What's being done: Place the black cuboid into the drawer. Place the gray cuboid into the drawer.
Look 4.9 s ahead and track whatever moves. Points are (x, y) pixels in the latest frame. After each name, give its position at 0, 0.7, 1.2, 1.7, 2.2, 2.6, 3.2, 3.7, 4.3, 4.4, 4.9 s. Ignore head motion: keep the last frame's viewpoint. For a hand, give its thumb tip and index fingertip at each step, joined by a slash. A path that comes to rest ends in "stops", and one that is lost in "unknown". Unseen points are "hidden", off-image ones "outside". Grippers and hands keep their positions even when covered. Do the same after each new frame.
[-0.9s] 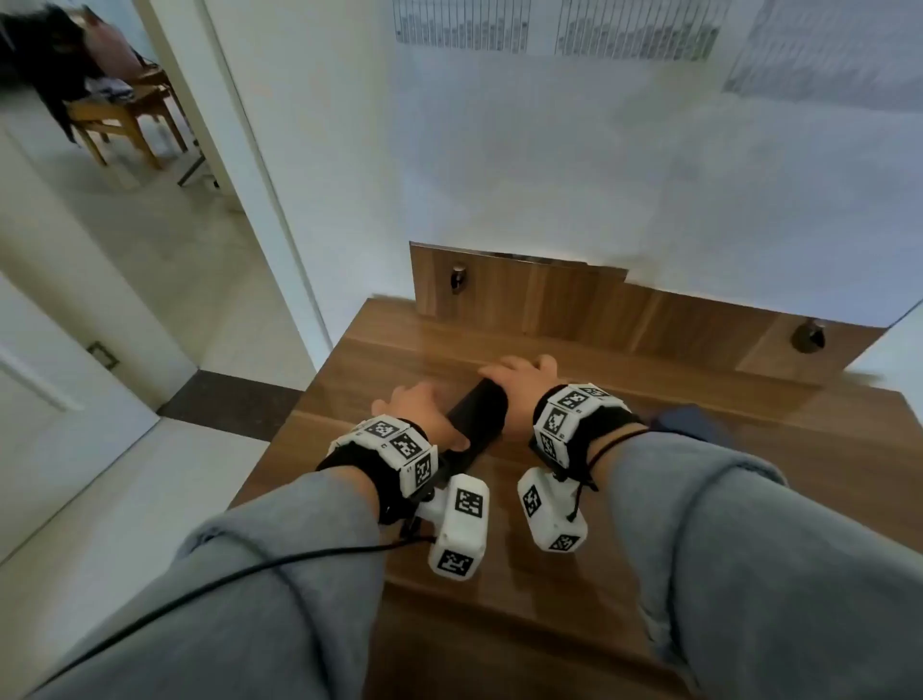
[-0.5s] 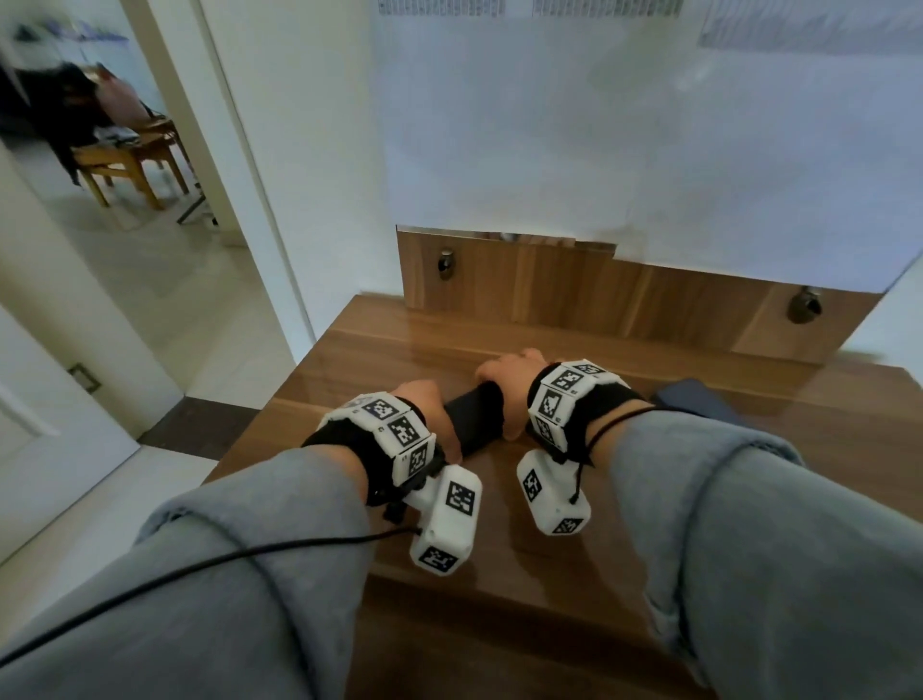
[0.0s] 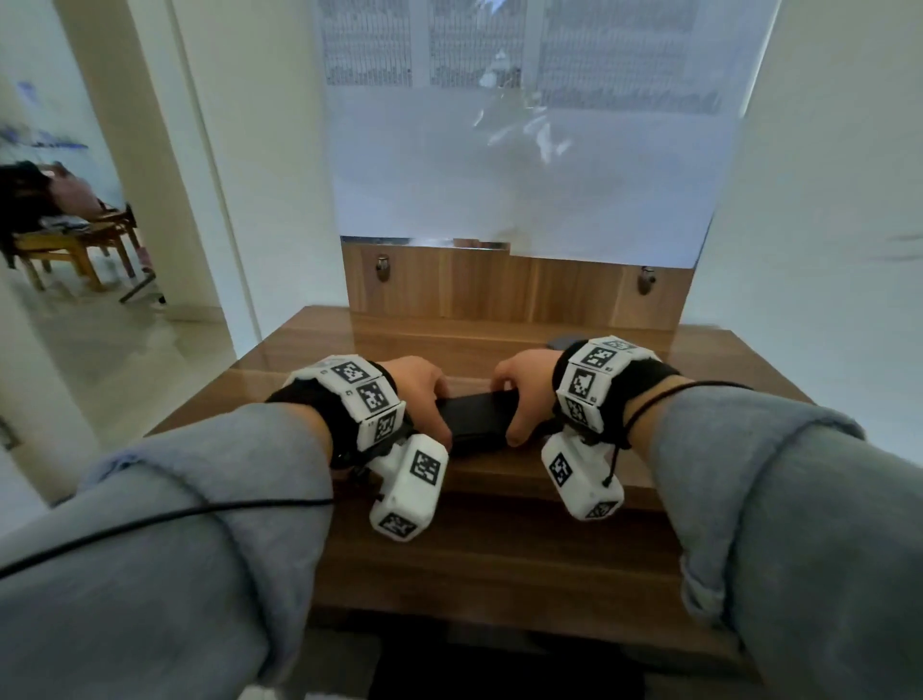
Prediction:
black cuboid: (477, 419) (780, 585) (800, 614) (790, 615) (777, 621) (777, 621) (777, 621) (777, 621) (777, 621) (777, 621) hidden
gray cuboid: (564, 345) (564, 345) (564, 345) (564, 345) (564, 345) (564, 345) (589, 377) (609, 426) (683, 501) (701, 529) (751, 647)
left hand: (451, 447)/(446, 414) (734, 608)/(674, 545) (714, 624)/(653, 568) (729, 621)/(691, 564) (743, 641)/(695, 578) (677, 498)/(659, 507) (583, 413)/(589, 418) (644, 446)/(604, 453) (713, 566)/(687, 503) (733, 588)/(709, 524) outside/(735, 651)
right hand: (507, 443)/(495, 397) (835, 642)/(780, 520) (855, 687)/outside (797, 592)/(826, 599) (787, 578)/(817, 591) (677, 430)/(701, 428) (601, 407)/(635, 393) (628, 514)/(650, 504) (800, 568)/(729, 485) (830, 602)/(752, 520) outside/(796, 625)

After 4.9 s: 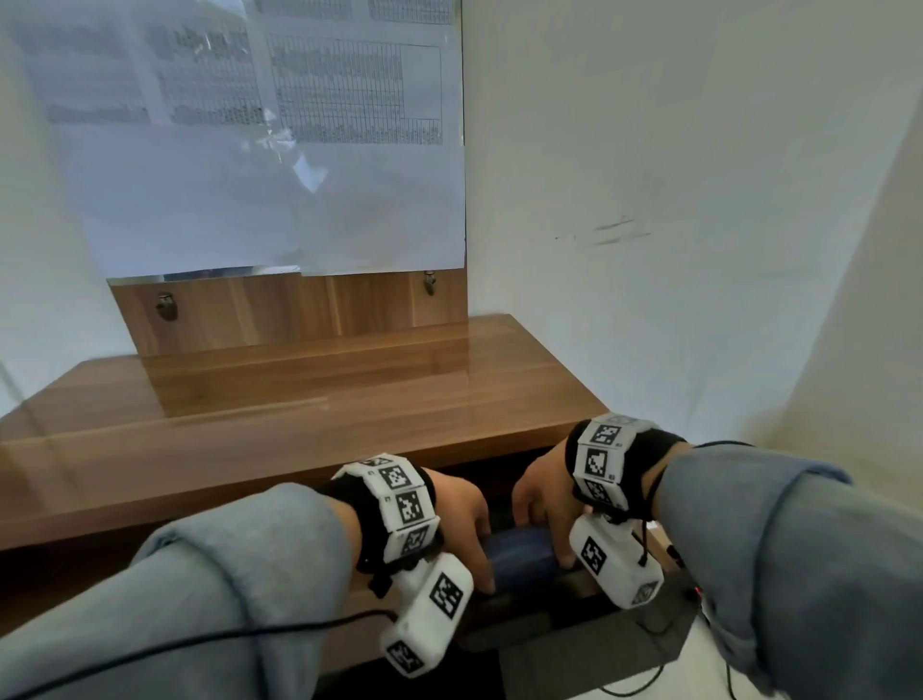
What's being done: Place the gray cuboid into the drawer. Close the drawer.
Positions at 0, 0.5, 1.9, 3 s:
wooden drawer with black front: (361, 623) (361, 623) (286, 627) (303, 531)
left hand: (494, 586)/(484, 557) (511, 584)/(497, 546) outside/(248, 589) (279, 507)/(274, 455)
right hand: (562, 558)/(523, 521) (559, 553)/(543, 522) outside/(316, 660) (317, 503)/(325, 447)

